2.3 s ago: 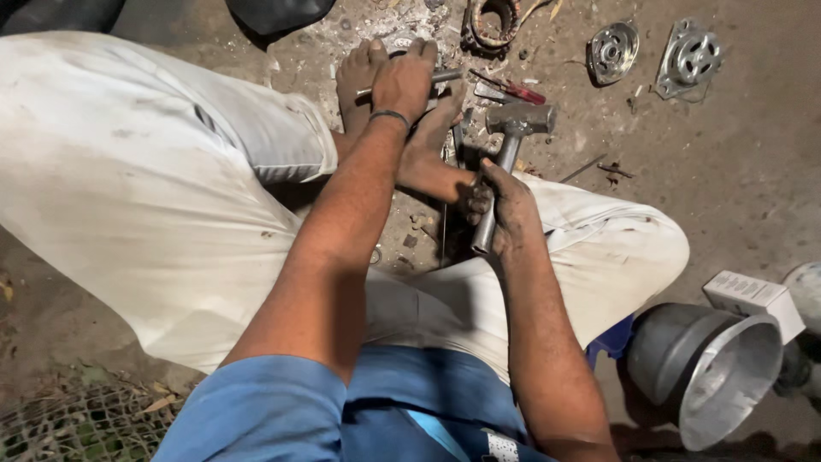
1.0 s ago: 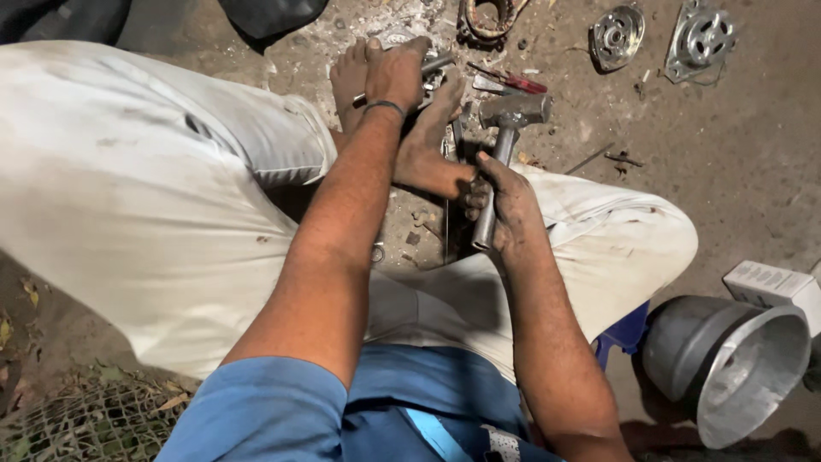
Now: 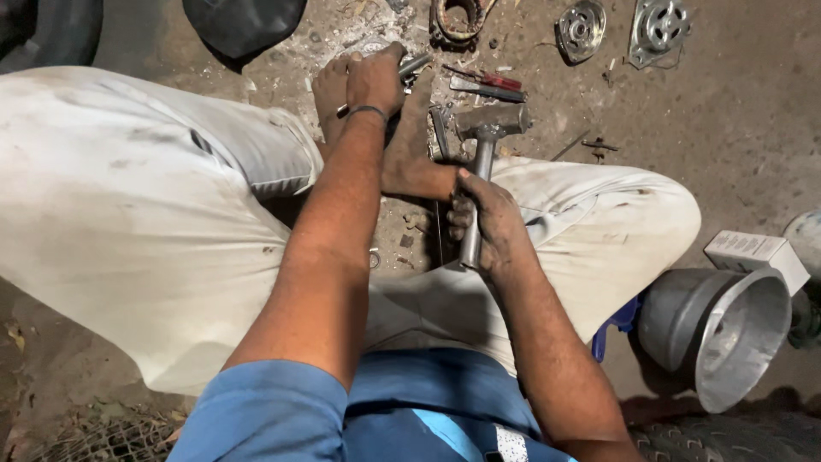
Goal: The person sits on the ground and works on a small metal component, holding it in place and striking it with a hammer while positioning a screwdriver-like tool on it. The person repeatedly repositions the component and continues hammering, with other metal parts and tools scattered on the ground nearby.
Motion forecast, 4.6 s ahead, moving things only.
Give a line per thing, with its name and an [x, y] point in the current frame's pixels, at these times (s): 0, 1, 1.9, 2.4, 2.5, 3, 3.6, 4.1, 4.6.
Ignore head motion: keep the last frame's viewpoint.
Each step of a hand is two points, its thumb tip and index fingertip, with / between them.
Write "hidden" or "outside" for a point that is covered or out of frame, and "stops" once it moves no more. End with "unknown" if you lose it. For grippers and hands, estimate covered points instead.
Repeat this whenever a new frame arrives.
steel chisel: [385, 83] [358, 26] [358, 30] [345, 25] [346, 24] [397, 67] [408, 86] [395, 90] [400, 32]
small round toothed motor core: [398, 72] [394, 75] [394, 75] [394, 75] [394, 75] [394, 74] [379, 71] [380, 74] [388, 77]
left hand: [407, 73]/[398, 63] [387, 35]/[374, 30] [386, 49]/[370, 57] [377, 32]/[368, 33] [377, 33]/[378, 37] [395, 84]/[405, 54] [398, 82]/[400, 63] [387, 94]/[396, 64] [407, 49]/[391, 34]

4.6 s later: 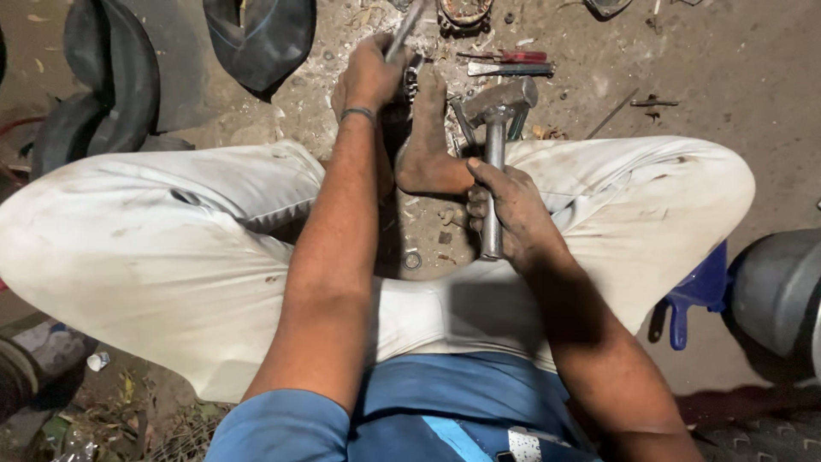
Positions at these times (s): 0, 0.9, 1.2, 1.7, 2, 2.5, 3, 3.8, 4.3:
steel-handled hammer: [495, 144] [473, 149] [492, 150] [523, 142] [525, 141] [518, 140] [663, 138] [508, 125] [496, 130]
steel chisel: [403, 32] [391, 36] [447, 73] [454, 80] [455, 77] [458, 80] [450, 76] [444, 79] [380, 85]
left hand: [412, 47]/[395, 36] [426, 16]/[412, 32] [458, 71]/[465, 61] [479, 86]/[476, 81] [489, 66]/[481, 73] [487, 71]/[482, 80] [464, 66]/[469, 66] [463, 77]/[465, 76] [389, 71]/[393, 59]
right hand: [472, 161]/[479, 172] [457, 173]/[465, 192] [476, 163]/[483, 186] [510, 150]/[512, 169] [511, 148]/[516, 167] [502, 150]/[506, 169] [599, 136]/[610, 142] [474, 151]/[485, 169] [468, 152]/[478, 175]

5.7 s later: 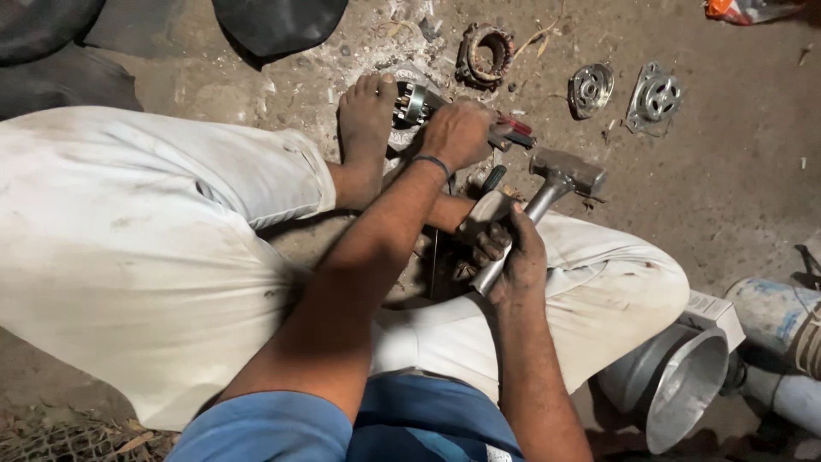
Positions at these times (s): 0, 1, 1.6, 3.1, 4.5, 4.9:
steel-handled hammer: [540, 204] [514, 155] [519, 172] [537, 200] [521, 195] [664, 220]
steel chisel: [464, 121] [459, 111] [449, 107] [409, 68] [445, 93] [448, 109]
left hand: [479, 134]/[485, 129] [467, 117]/[486, 103] [472, 117]/[472, 113] [447, 78]/[428, 62] [470, 109]/[441, 109] [467, 121]/[454, 118]
right hand: [518, 205]/[510, 221] [482, 192]/[489, 206] [489, 192]/[496, 207] [499, 218]/[498, 242] [483, 221]/[481, 232] [594, 218]/[579, 228]

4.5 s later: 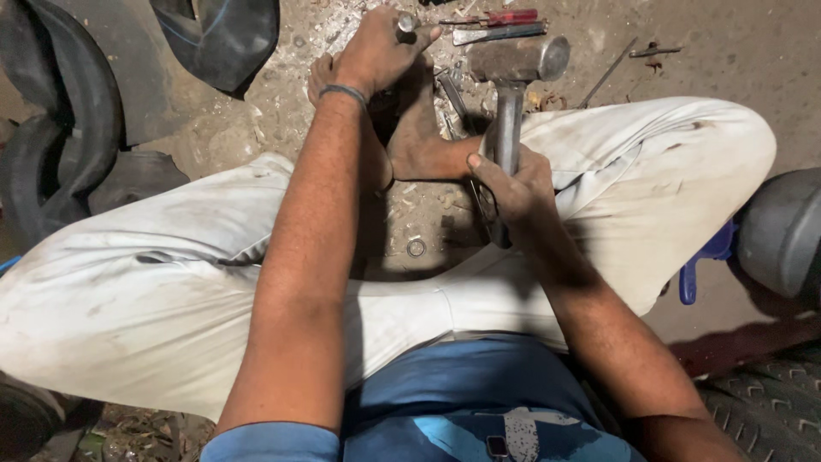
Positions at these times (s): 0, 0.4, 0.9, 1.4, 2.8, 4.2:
steel-handled hammer: [509, 113] [652, 86] [550, 72] [468, 94] [516, 86] [507, 96]
steel chisel: [403, 32] [413, 48] [406, 46] [401, 47] [348, 84] [375, 39]
left hand: [436, 35]/[409, 52] [438, 50]/[426, 53] [437, 44]/[423, 45] [423, 49]/[424, 32] [363, 82]/[370, 47] [411, 37]/[392, 50]
right hand: [476, 162]/[482, 172] [555, 124]/[547, 141] [508, 129]/[514, 135] [448, 148]/[458, 147] [479, 134]/[487, 143] [476, 137]/[483, 149]

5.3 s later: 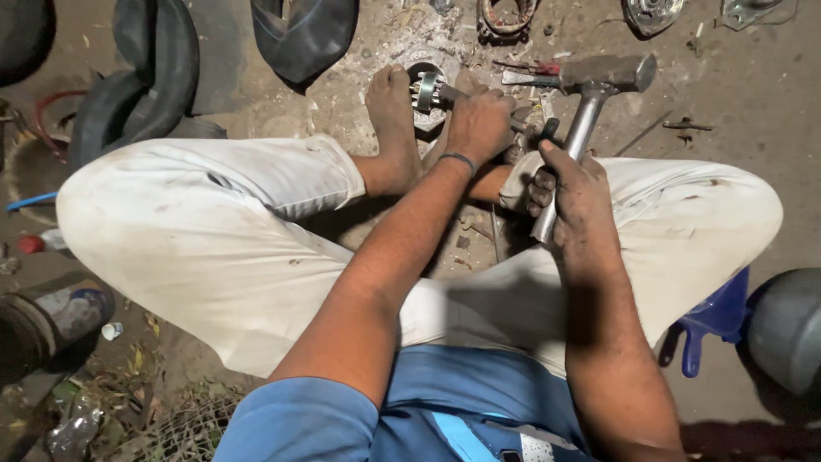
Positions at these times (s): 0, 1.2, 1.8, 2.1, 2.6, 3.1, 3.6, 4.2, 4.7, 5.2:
steel-handled hammer: [584, 122] [565, 123] [736, 180] [528, 129] [587, 123] [588, 119] [579, 113] [568, 106] [721, 125] [708, 103]
steel chisel: [485, 110] [483, 94] [479, 85] [475, 92] [481, 93] [488, 88] [483, 88] [486, 89] [483, 88] [469, 88]
left hand: [503, 118]/[506, 114] [501, 100]/[506, 92] [496, 87]/[501, 77] [496, 108]/[501, 101] [501, 100]/[511, 85] [510, 90]/[518, 84] [504, 93]/[512, 87] [500, 90]/[504, 91] [491, 93]/[498, 91] [504, 83]/[494, 82]
right hand: [546, 144]/[552, 161] [532, 149]/[538, 172] [734, 139]/[743, 142] [495, 157]/[501, 165] [536, 149]/[542, 166] [539, 147]/[543, 162] [525, 151]/[539, 169] [518, 147]/[531, 171] [589, 132]/[595, 156] [605, 133]/[618, 155]

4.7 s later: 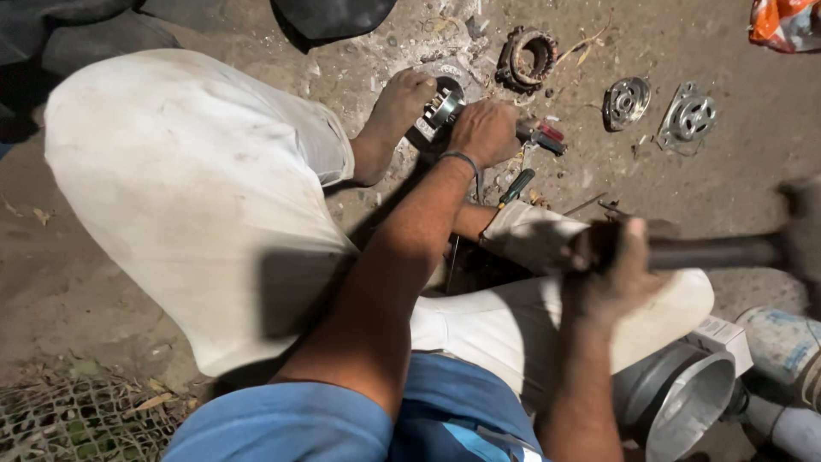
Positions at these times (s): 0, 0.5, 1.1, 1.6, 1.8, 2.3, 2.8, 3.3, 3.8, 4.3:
steel-handled hammer: [731, 252] [725, 231] [575, 209] [581, 207] [577, 206] [563, 204] [555, 202] [548, 200] [553, 205] [545, 205]
steel chisel: [495, 124] [489, 121] [490, 125] [484, 140] [442, 101] [423, 108] [418, 105] [441, 105] [429, 113] [439, 117]
small round toothed motor core: [441, 107] [441, 107] [441, 107] [441, 107] [443, 104] [447, 96] [447, 94] [458, 99] [443, 103] [447, 102]
left hand: [502, 132]/[507, 133] [522, 130]/[512, 125] [502, 140]/[507, 139] [496, 153]/[494, 152] [461, 116]/[468, 94] [448, 105]/[460, 90] [442, 99]/[453, 74] [452, 116]/[472, 76] [450, 114]/[454, 92] [470, 122]/[474, 92]
right hand: [626, 217]/[618, 236] [640, 224]/[636, 241] [526, 224]/[533, 232] [541, 211]/[539, 224] [541, 210]/[538, 225] [528, 213]/[524, 226] [523, 211]/[519, 224] stops

